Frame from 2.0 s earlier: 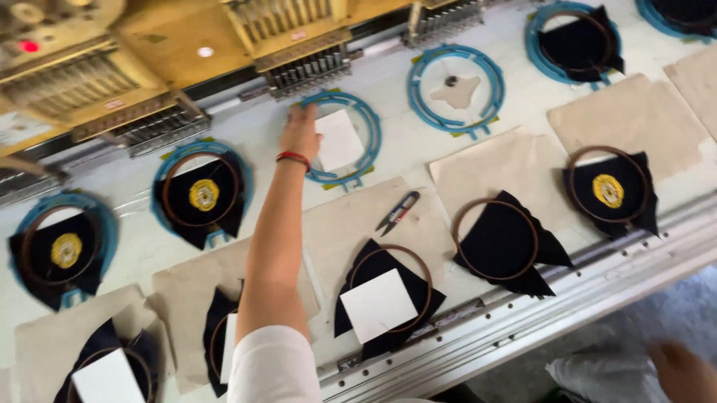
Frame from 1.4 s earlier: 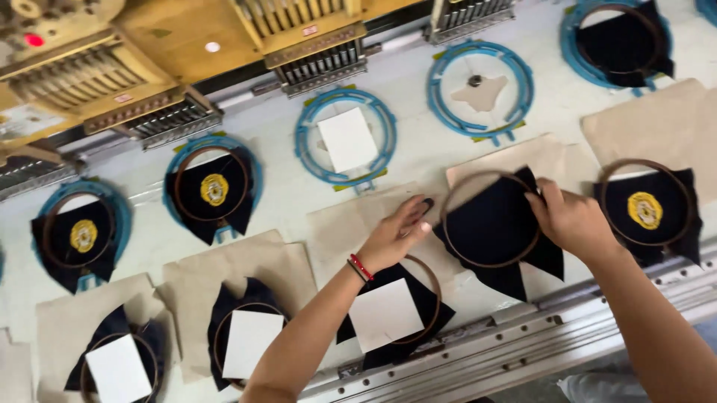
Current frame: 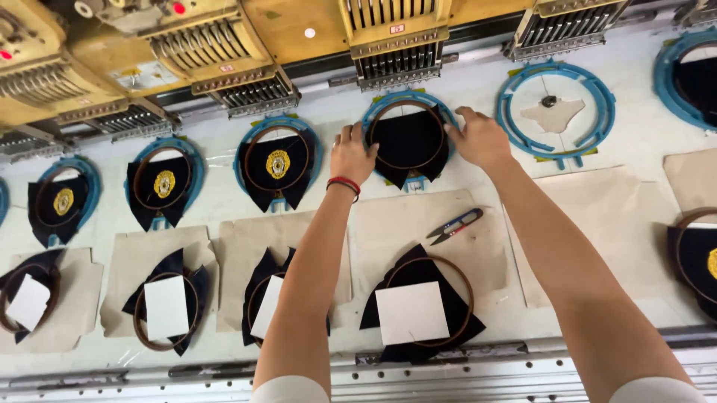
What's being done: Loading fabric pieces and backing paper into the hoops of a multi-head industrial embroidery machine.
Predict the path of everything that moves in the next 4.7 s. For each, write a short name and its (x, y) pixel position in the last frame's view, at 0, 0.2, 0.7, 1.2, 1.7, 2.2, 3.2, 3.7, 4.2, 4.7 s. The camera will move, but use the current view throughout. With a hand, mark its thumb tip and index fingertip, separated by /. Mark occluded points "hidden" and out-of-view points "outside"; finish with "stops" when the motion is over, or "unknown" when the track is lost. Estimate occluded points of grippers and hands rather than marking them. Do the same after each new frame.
left hand: (377, 146)/(359, 124) (387, 126)/(369, 111) (377, 123)/(378, 123) (288, 152)/(259, 152) (274, 158)/(276, 158) (232, 115)/(237, 118) (259, 174)/(259, 184) (181, 151)/(174, 145) (287, 138)/(277, 128) (274, 132)/(276, 132)
right hand: (451, 128)/(458, 112) (427, 123)/(445, 112) (431, 125)/(436, 121) (449, 206)/(450, 202) (437, 242)/(437, 236) (434, 240)/(438, 236) (429, 240)/(432, 240) (435, 241)/(437, 238) stops

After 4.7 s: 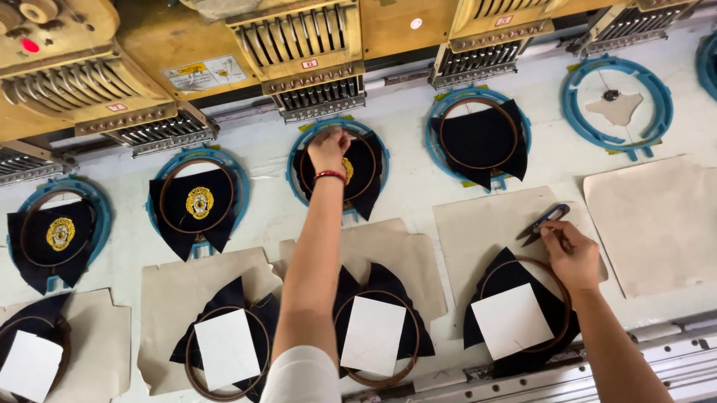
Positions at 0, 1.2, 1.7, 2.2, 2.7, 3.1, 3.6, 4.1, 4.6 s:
hoop with yellow-badge embroidered fabric: (339, 169) (339, 169) (337, 173) (349, 198) (622, 217) (644, 245) (672, 278) stops
white backing paper square: (512, 321) (512, 321) (512, 321) (512, 321) (512, 321) (512, 321) (512, 321) (499, 322) (399, 210)
left hand: (338, 129)/(341, 129) (354, 216)/(350, 195) (365, 208)/(353, 194) (304, 179)/(312, 188) (326, 180)/(336, 176) (365, 179)/(368, 166) (267, 193)/(266, 182) (359, 325)/(344, 310) (350, 331)/(346, 321)
right hand: (546, 230)/(543, 228) (546, 217)/(539, 214) (359, 175)/(377, 177) (368, 201)/(366, 176) (621, 234)/(632, 218) unknown

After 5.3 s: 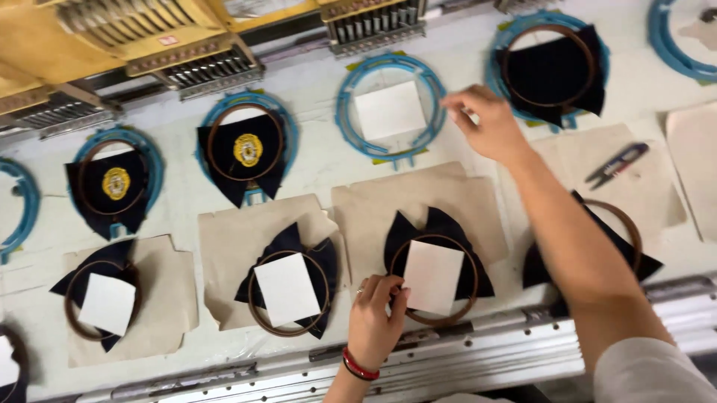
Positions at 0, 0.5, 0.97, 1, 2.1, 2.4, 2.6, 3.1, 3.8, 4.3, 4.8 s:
brown hoop with plain navy fabric: (592, 246) (588, 253) (546, 240) (540, 234) (453, 184) (408, 137) (392, 99) (392, 100) (389, 101) (390, 108) (385, 109)
left hand: (407, 289)/(404, 284) (366, 248)/(365, 235) (386, 233)/(389, 208) (388, 231)/(395, 205) (414, 202)/(391, 166) (363, 135)/(354, 126) (349, 98)/(343, 88) (353, 116)/(347, 100) (359, 105)/(337, 89) (354, 94)/(340, 85) (353, 99)/(350, 100)
right hand: (455, 115)/(445, 107) (557, 238)/(546, 232) (552, 226)/(526, 225) (547, 219)/(522, 216) (479, 191)/(477, 170) (439, 120)/(442, 109) (424, 84)/(423, 69) (427, 91)/(424, 71) (428, 88)/(435, 65) (413, 79)/(422, 81) (412, 85)/(417, 83)

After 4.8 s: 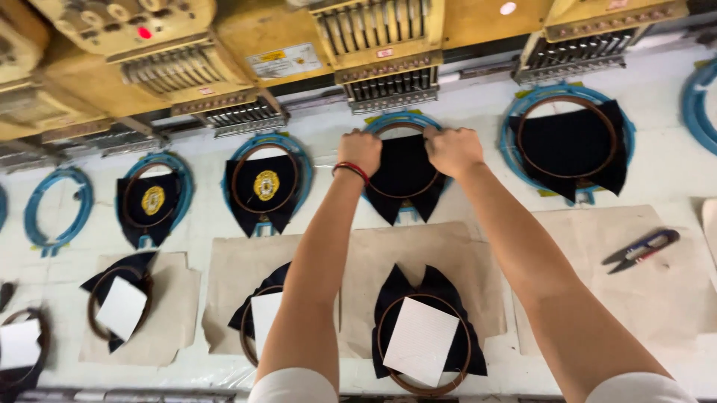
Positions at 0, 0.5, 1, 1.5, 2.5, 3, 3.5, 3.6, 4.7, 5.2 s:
hoop with yellow-badge embroidered fabric: (267, 184) (267, 184) (267, 184) (271, 187) (276, 189) (549, 271) (628, 340) stops
white backing paper square: (420, 341) (420, 341) (420, 341) (420, 341) (420, 341) (420, 341) (420, 341) (420, 341) (300, 217) (271, 183)
left hand: (375, 147)/(373, 148) (282, 171)/(261, 167) (248, 145)/(252, 147) (268, 231)/(262, 212) (247, 177)/(253, 178) (272, 227)/(280, 214) (299, 264)/(301, 253) (296, 275)/(301, 265) (283, 215)/(281, 187) (268, 179)/(281, 154)
right hand: (430, 142)/(436, 140) (408, 175)/(410, 162) (393, 186)/(393, 179) (390, 195)/(392, 188) (267, 205)/(279, 191) (558, 321)/(587, 309) (500, 372)/(523, 368) (437, 361)/(471, 349) (427, 371)/(427, 370) (425, 370)/(433, 391)

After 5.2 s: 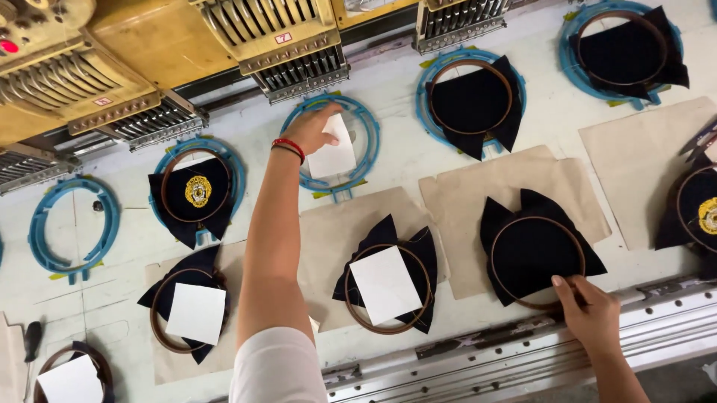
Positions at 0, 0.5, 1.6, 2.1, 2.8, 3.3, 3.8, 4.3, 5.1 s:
brown hoop with plain navy fabric: (537, 261) (536, 262) (588, 253) (481, 234) (329, 139) (333, 145) stops
navy fabric hoop with white paper: (385, 284) (385, 284) (385, 284) (385, 284) (385, 284) (385, 284) (388, 284) (402, 299) (253, 324)
left hand: (333, 140)/(341, 111) (342, 151)/(342, 107) (618, 274)/(627, 274) (438, 220)/(444, 211) (294, 143)/(290, 136) (302, 149)/(292, 139) (374, 251)/(368, 244) (386, 289)/(385, 267) (229, 372)/(198, 375)
right hand: (556, 284)/(568, 301) (554, 283)/(560, 296) (643, 319)/(670, 257) (515, 277)/(547, 214) (358, 125)/(352, 108) (363, 133)/(359, 118) (445, 247)/(442, 230) (414, 298)/(426, 269) (424, 375)/(402, 352)

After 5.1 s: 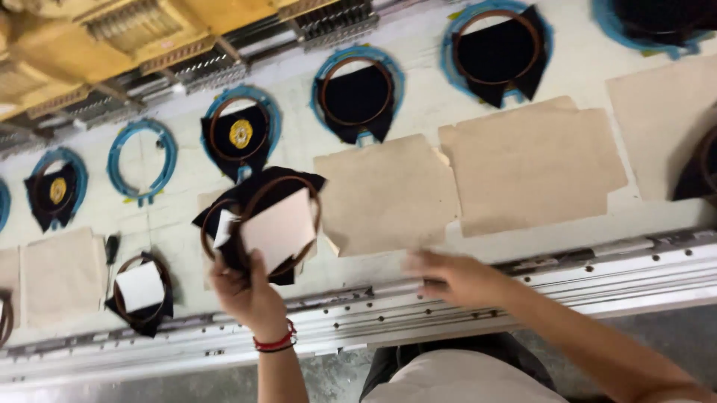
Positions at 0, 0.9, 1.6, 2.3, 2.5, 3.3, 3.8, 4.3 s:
navy fabric hoop with white paper: (277, 229) (218, 321) (202, 329) (186, 359) (187, 364) (216, 360) (249, 334) (330, 338)
left hand: (256, 256)/(232, 255) (187, 358)/(163, 365) (164, 359)/(143, 360) (143, 400)/(124, 394) outside (177, 399)/(157, 391) (210, 372)/(192, 364) (287, 351)/(277, 333)
right hand: (420, 287)/(403, 267) (349, 224)/(328, 205) (448, 259)/(484, 239) (354, 324)/(334, 299) (394, 307)/(380, 292) (456, 349)/(453, 345) (423, 279)/(426, 275) (372, 338)/(373, 302)

